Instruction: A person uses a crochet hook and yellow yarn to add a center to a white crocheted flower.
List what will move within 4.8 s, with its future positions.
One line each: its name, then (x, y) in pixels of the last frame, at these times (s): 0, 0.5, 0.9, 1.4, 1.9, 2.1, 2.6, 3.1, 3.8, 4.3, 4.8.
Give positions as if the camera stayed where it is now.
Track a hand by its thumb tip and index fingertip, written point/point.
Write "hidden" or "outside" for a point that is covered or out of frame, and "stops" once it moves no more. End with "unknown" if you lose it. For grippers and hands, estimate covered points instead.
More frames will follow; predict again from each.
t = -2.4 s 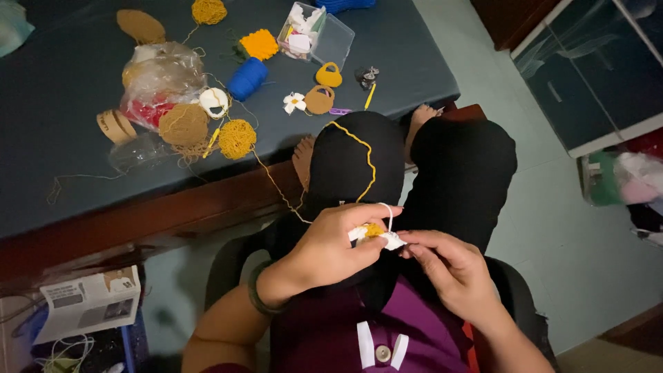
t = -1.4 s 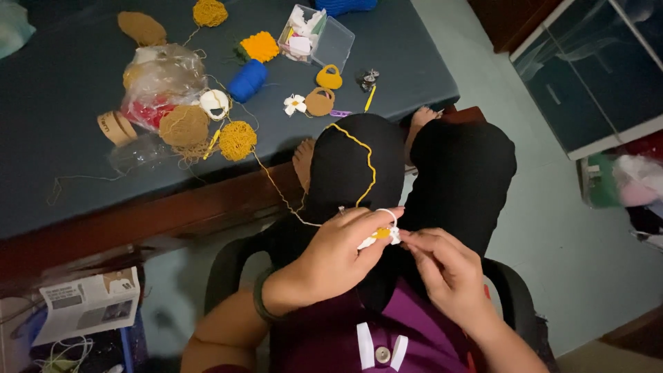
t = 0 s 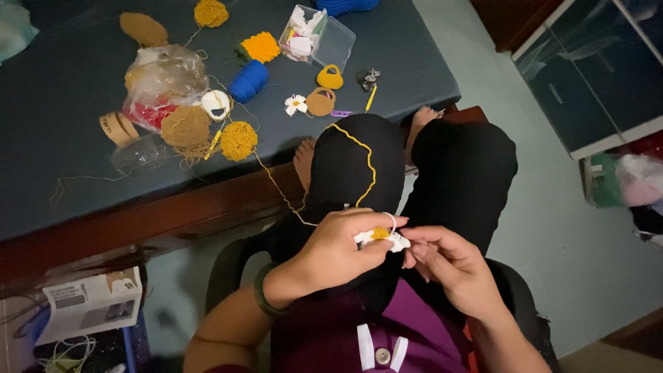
white crocheted flower with yellow center and working yarn: (382, 237) (392, 234) (385, 242) (386, 249) (389, 239) (393, 231) (391, 222) (383, 229) (384, 230) (378, 234) (377, 235)
left hand: (387, 240)/(403, 223) (393, 230)/(409, 214) (385, 227)/(401, 215) (386, 232)/(407, 212) (384, 230)/(406, 205) (387, 224)/(402, 200) (387, 223)/(387, 191) (381, 225)/(393, 190) (392, 232)/(400, 191) (382, 240)/(397, 198) (379, 241)/(399, 205)
right hand: (419, 247)/(401, 235) (414, 238)/(400, 229) (416, 244)/(397, 233) (426, 252)/(402, 242) (424, 240)/(401, 227) (424, 237)/(403, 222) (410, 232)/(404, 222) (418, 242)/(400, 227) (411, 240)/(419, 218) (419, 250)/(429, 222) (423, 254)/(412, 233)

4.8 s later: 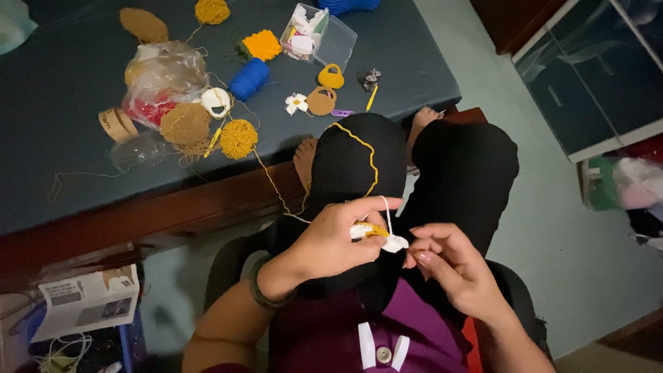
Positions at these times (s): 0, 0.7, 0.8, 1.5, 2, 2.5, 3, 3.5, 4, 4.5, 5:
yellow-handled crochet hook: (416, 250) (414, 236) (416, 239) (421, 245) (416, 246) (415, 237) (422, 245) (421, 246) (421, 247) (423, 252) (416, 248)
left hand: (380, 241)/(401, 205) (396, 233)/(400, 221) (392, 234)/(392, 230) (381, 242)/(392, 232) (393, 236)/(403, 228) (390, 233)/(392, 229) (383, 239)/(397, 221) (383, 241)/(405, 212) (382, 244)/(406, 216) (380, 243)/(405, 219) (394, 242)/(398, 240)
right hand: (424, 255)/(413, 234) (412, 243)/(415, 223) (414, 245)/(419, 223) (421, 255)/(427, 229) (416, 252)/(398, 236) (415, 244)/(424, 222) (421, 254)/(431, 226) (419, 255)/(431, 227) (419, 257)/(430, 230) (422, 262)/(431, 232) (421, 257)/(401, 236)

